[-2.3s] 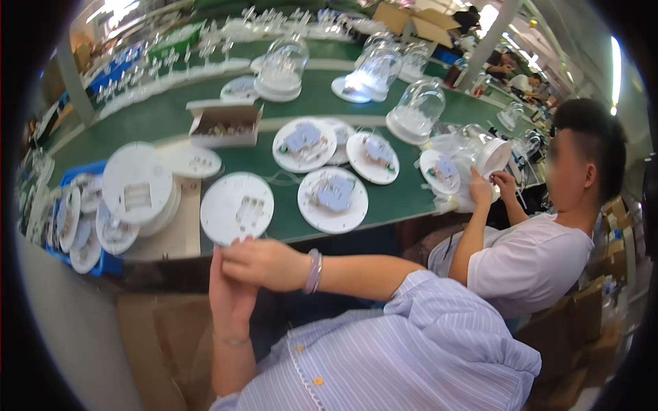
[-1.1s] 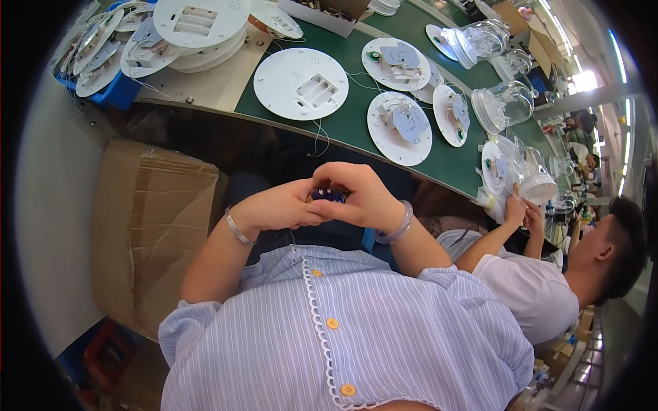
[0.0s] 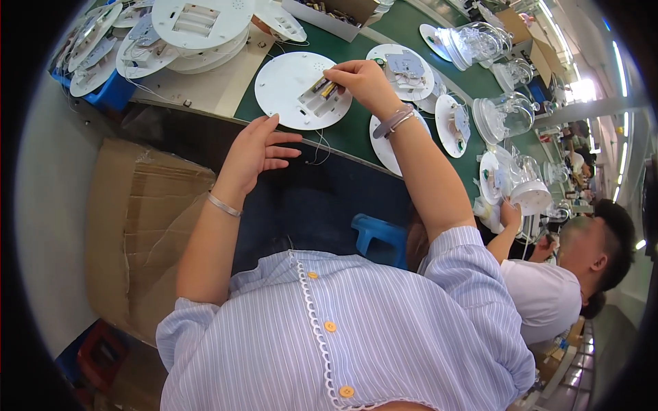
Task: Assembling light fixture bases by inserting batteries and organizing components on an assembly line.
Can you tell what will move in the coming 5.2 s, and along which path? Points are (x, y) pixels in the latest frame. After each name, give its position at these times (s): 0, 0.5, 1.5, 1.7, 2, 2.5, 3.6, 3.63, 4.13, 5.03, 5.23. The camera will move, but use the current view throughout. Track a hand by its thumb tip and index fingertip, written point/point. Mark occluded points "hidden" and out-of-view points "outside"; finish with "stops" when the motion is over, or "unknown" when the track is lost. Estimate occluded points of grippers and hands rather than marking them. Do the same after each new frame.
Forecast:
round white lamp base with circuit board: (302, 90) (301, 95) (298, 174) (295, 187) (309, 201) (315, 210) (319, 230) (318, 230) (319, 232) (315, 218) (314, 217)
gold and blue AA battery: (323, 87) (315, 95) (304, 193) (299, 203) (311, 209) (322, 221) (323, 242) (323, 243) (323, 243) (319, 226) (320, 224)
left hand: (274, 113)/(285, 121) (271, 118)/(283, 117) (258, 189)/(267, 175) (276, 195)/(274, 176) (290, 207)/(297, 194) (303, 220)/(306, 207) (313, 243)/(315, 230) (313, 242)/(314, 229) (312, 241)/(315, 232) (307, 228)/(309, 219) (308, 223)/(311, 216)
right hand: (327, 72)/(328, 77) (392, 64)/(387, 80) (338, 191)/(332, 180) (330, 200)/(326, 193) (345, 205)/(337, 202) (345, 229)/(347, 220) (337, 248)/(346, 235) (338, 247)/(346, 233) (335, 251)/(346, 235) (314, 219)/(337, 216) (312, 191)/(333, 211)

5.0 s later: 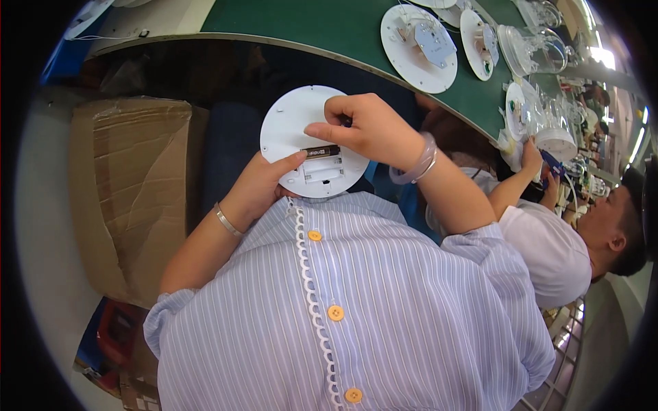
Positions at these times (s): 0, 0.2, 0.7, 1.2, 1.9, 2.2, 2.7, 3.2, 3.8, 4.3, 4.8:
round white lamp base with circuit board: (315, 142) (313, 140) (306, 137) (301, 129) (291, 123) (295, 120) (287, 121) (281, 99) (282, 89) (283, 93) (278, 77)
gold and blue AA battery: (321, 151) (322, 149) (315, 144) (305, 137) (299, 128) (299, 130) (290, 137) (290, 108) (298, 106) (294, 111) (284, 98)
gold and blue AA battery: hidden hidden (349, 121) (314, 135) (307, 139) (306, 143) (299, 148) (296, 121) (306, 116) (299, 123) (290, 112)
gold and blue AA battery: hidden hidden hidden hidden hidden hidden hidden (360, 122) (314, 129) (306, 134) (296, 125)
left hand: (305, 155)/(308, 144) (306, 149)/(311, 140) (299, 147)/(305, 136) (290, 138)/(298, 128) (290, 144)/(289, 123) (291, 149)/(284, 117) (285, 153)/(275, 119) (266, 122)/(271, 109) (274, 121)/(277, 103) (272, 130)/(267, 108) (261, 120)/(257, 91)
right hand: (314, 144)/(343, 138) (308, 108)/(337, 132) (341, 89)/(329, 99) (320, 141)/(312, 132) (334, 136)/(331, 105) (345, 127)/(339, 123) (336, 141)/(329, 131) (354, 131)/(358, 107) (340, 115)/(362, 80) (324, 124)/(325, 93) (315, 114)/(325, 68)

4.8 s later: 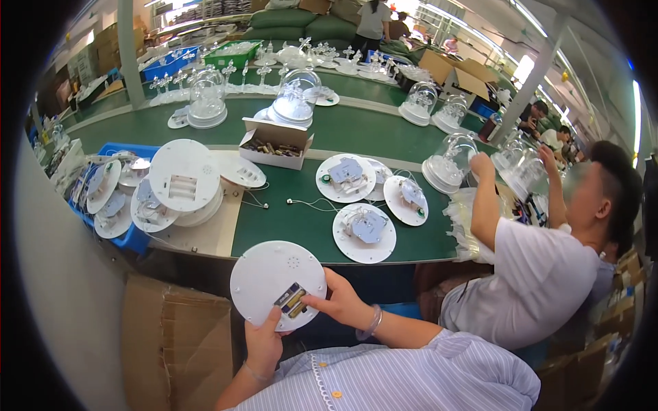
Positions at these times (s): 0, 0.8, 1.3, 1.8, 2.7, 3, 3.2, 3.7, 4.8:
round white lamp base with circuit board: (279, 286) (220, 296) (166, 349) (225, 286) (388, 183) (392, 188) (465, 219) stops
round white lamp base with circuit board: (240, 171) (240, 171) (240, 171) (240, 171) (240, 171) (240, 171) (240, 171) (235, 165) (260, 240)
gold and blue AA battery: (287, 295) hidden hidden (228, 306) hidden hidden hidden hidden hidden
gold and blue AA battery: (292, 302) hidden hidden (241, 313) hidden hidden hidden hidden hidden
gold and blue AA battery: (297, 309) hidden hidden (255, 320) hidden hidden hidden hidden hidden
left hand: (277, 308)/(271, 293) (210, 325)/(222, 292) (170, 363)/(172, 328) (224, 324)/(214, 300) (271, 293)/(268, 276) (200, 234)/(180, 217) (193, 212)/(174, 186) (197, 201)/(193, 173) (231, 242)/(238, 229)
right hand: (305, 301)/(305, 273) (305, 316)/(291, 314) (279, 333)/(253, 314) (297, 294)/(273, 292) (402, 200)/(397, 178) (395, 221)/(396, 194) (372, 244)/(373, 225) (252, 180)/(256, 170) (290, 180)/(286, 184)

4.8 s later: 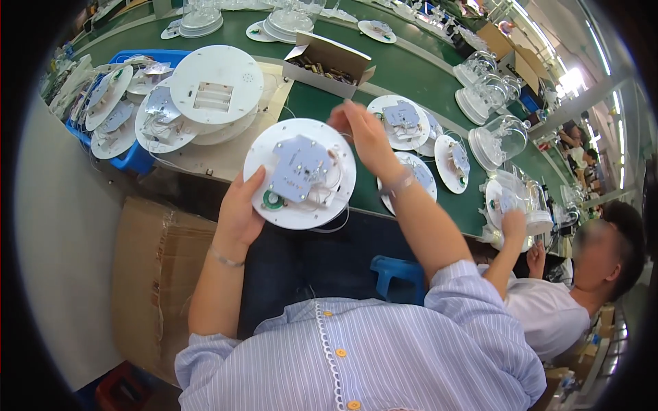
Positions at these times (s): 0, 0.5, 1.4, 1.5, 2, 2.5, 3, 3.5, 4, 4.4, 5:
round white lamp base with circuit board: (299, 173) (291, 203) (293, 190) (293, 185) (282, 236) (311, 206) (301, 208) (316, 218) (329, 228) (325, 237) (327, 248)
gold and blue AA battery: hidden hidden hidden (339, 62) (363, 162) (378, 218) (364, 216) (328, 211) (318, 223) (306, 212) (307, 219)
gold and blue AA battery: hidden hidden hidden (342, 74) (377, 180) (386, 223) (368, 238) (343, 238) (331, 246) (359, 244) hidden
left hand: (262, 169)/(271, 154) (260, 211)/(265, 195) (268, 200)/(275, 189) (266, 196)/(278, 185) (277, 216)/(317, 222) (264, 219)/(303, 202) (275, 219)/(278, 197) (298, 224)/(293, 204) (309, 234)/(304, 209) (292, 223)/(308, 214) (287, 224)/(295, 220)
right hand: (345, 109)/(336, 112) (321, 75)/(320, 74) (330, 61)/(336, 56) (354, 67)/(349, 68) (366, 155)/(357, 160) (364, 195)/(364, 201) (354, 210)/(354, 214) (331, 215)/(321, 199) (316, 213)/(316, 210) (347, 207)/(349, 204) (357, 234)/(357, 239)

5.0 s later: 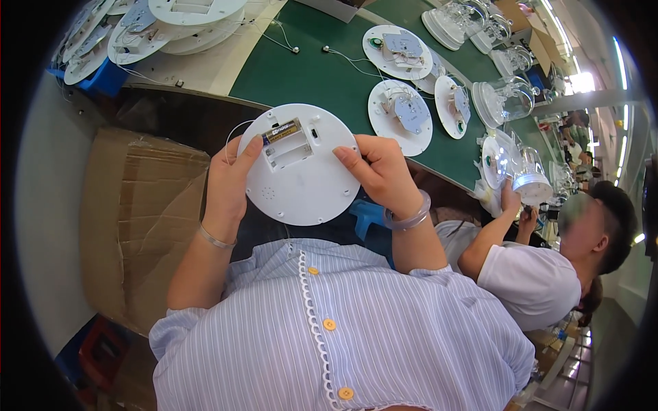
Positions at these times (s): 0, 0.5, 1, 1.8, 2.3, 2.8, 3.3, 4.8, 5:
round white lamp base with circuit board: (300, 164) (293, 164) (298, 154) (303, 157) (305, 160) (298, 153) (280, 142) (274, 121) (272, 125)
gold and blue AA battery: (281, 133) (279, 129) (282, 117) (294, 121) (294, 125) (290, 121) (261, 113) (244, 100) (240, 102)
gold and blue AA battery: hidden hidden (366, 124) (318, 130) (300, 136) (293, 134) (267, 122) (256, 106) (251, 110)
left hand: (257, 138)/(267, 136) (254, 140)/(259, 128) (268, 143)/(272, 122) (282, 152)/(280, 127) (281, 156)/(279, 129) (282, 152)/(276, 121) (254, 142)/(251, 121) (237, 128)/(236, 109) (251, 131)/(238, 110)
right hand: (338, 154)/(338, 163) (338, 150)/(333, 161) (371, 110)/(363, 104) (326, 140)/(330, 123) (321, 129)/(338, 90) (303, 126)/(313, 108) outside (264, 140)/(260, 108) (308, 98)/(323, 70)

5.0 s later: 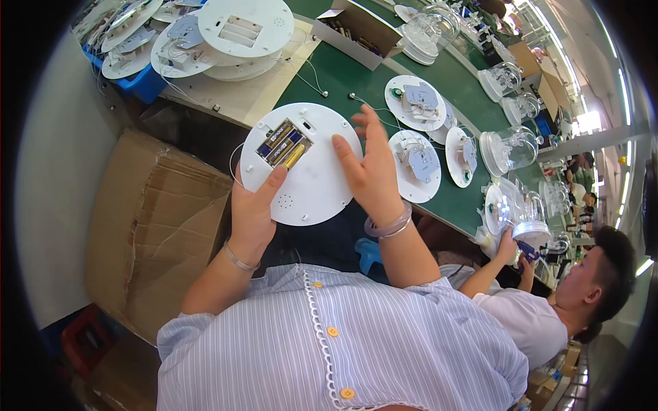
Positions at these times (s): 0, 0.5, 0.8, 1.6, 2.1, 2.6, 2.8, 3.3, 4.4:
round white lamp base with circuit board: (301, 163) (298, 167) (273, 164) (298, 153) (282, 146) (139, 231) (155, 316) (115, 276) (454, 121)
gold and blue AA battery: (275, 138) (271, 138) (267, 137) (256, 134) (243, 140) hidden hidden hidden hidden
gold and blue AA battery: (284, 147) (278, 149) (275, 147) (266, 140) (252, 144) hidden hidden hidden hidden
gold and blue AA battery: (294, 156) (289, 158) (286, 155) (278, 147) (261, 148) hidden hidden hidden hidden
left hand: (282, 166)/(271, 144) (274, 164)/(266, 143) (243, 162)/(273, 145) (267, 178)/(263, 147) (258, 182)/(268, 154) (203, 262)/(170, 213) (193, 285)/(171, 221) (142, 319)/(152, 245) (317, 193)/(305, 140)
right hand: (336, 144)/(351, 119) (343, 159)/(345, 139) (294, 186)/(270, 185) (289, 196)/(284, 179) (291, 215)/(280, 207) (254, 304)/(227, 286) (244, 338)/(223, 325) (246, 317)/(216, 298) (461, 149)/(466, 135)

